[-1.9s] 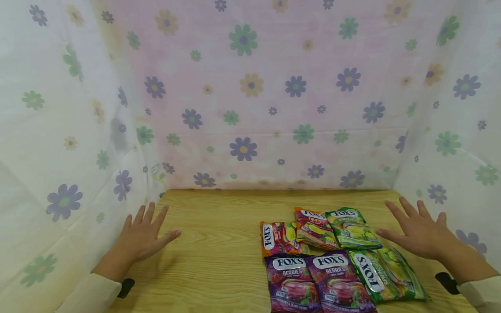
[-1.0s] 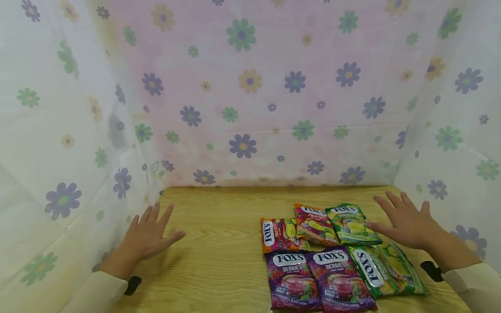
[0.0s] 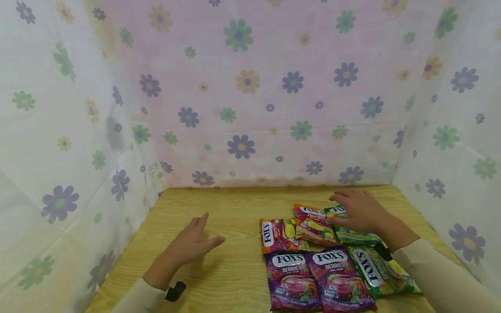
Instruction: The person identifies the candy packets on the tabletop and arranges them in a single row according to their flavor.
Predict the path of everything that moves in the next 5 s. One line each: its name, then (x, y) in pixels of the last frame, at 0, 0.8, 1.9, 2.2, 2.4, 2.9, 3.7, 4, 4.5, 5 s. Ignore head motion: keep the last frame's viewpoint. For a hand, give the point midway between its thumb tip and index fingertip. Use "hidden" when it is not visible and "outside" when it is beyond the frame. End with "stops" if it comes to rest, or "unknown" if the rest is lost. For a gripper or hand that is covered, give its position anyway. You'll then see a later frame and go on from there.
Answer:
orange Fox's Fruits candy packet: (281, 234) (281, 234) (281, 234) (280, 234) (280, 233) (279, 229) (273, 221) (267, 219) (258, 216) (244, 212)
left hand: (210, 224) (246, 237) (259, 243) (260, 244) (263, 243) (260, 237) (245, 221) (240, 215) (228, 206) (215, 199)
right hand: (323, 210) (297, 212) (280, 218) (281, 222) (281, 221) (282, 218) (276, 210) (275, 208) (268, 209) (256, 210)

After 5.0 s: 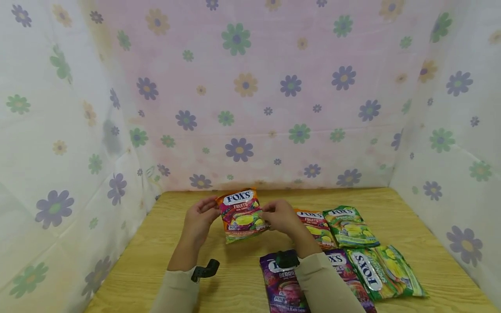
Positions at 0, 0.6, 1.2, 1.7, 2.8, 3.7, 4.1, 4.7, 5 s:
orange Fox's Fruits candy packet: (242, 215) (226, 212) (213, 211) (200, 215) (193, 221) stops
left hand: (213, 202) (201, 203) (189, 206) (173, 208) (162, 216) stops
right hand: (254, 213) (238, 213) (225, 214) (212, 219) (201, 226) (199, 228) stops

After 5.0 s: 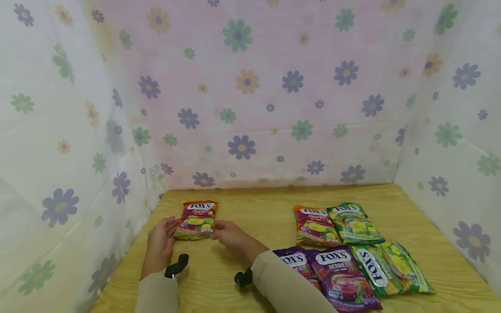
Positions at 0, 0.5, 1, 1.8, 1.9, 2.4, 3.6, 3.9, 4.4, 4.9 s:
left hand: (167, 216) (170, 205) (209, 201) (248, 206) (252, 206) (280, 209) (295, 219) (293, 219) stops
right hand: (206, 228) (216, 220) (240, 206) (294, 194) (297, 193) (319, 194) (324, 219) (320, 220) (321, 221) (319, 226)

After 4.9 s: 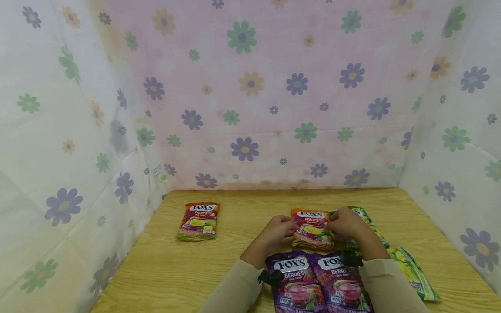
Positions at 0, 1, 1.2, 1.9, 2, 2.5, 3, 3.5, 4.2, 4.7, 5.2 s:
orange Fox's Fruits candy packet: (312, 229) (309, 225) (308, 224) (297, 220) (295, 219) (286, 216) (276, 214) (265, 211) (247, 207) (238, 208) (236, 214)
left hand: (292, 223) (290, 226) (289, 225) (277, 220) (275, 219) (267, 216) (256, 213) (244, 210) (227, 207) (218, 207) (216, 212)
right hand: (322, 229) (320, 222) (318, 222) (306, 217) (304, 216) (296, 213) (285, 211) (274, 208) (258, 207) (249, 213) (246, 219)

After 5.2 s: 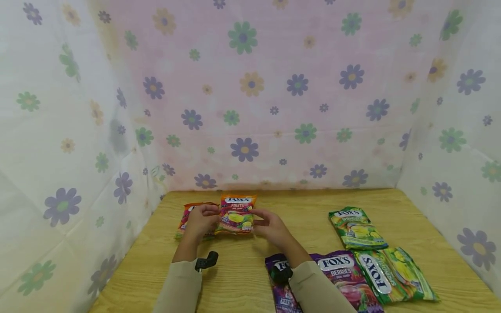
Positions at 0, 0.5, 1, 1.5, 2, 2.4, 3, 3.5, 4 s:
orange Fox's Fruits candy packet: (236, 215) (234, 218) (233, 220) (231, 221) stops
left hand: (215, 212) (214, 215) (212, 217) (208, 218) (206, 219) (204, 219) (207, 215) (226, 227) (236, 254)
right hand: (246, 219) (244, 222) (242, 225) (240, 226) (240, 224) (236, 227) (237, 226) (251, 229) (288, 239)

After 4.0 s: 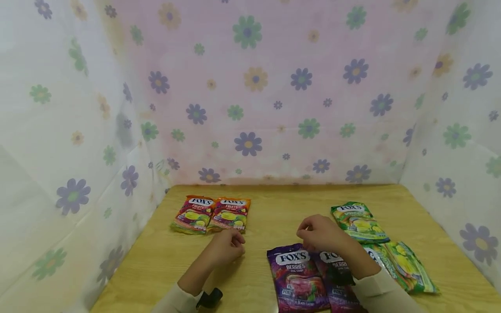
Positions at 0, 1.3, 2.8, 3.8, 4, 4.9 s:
purple Fox's Berries candy packet: (297, 277) (297, 277) (289, 273) (287, 261) (286, 252) (283, 212)
left hand: (240, 247) (263, 261) (258, 258) (258, 248) (256, 244) (254, 204)
right hand: (290, 233) (301, 259) (298, 267) (296, 253) (294, 247) (289, 209)

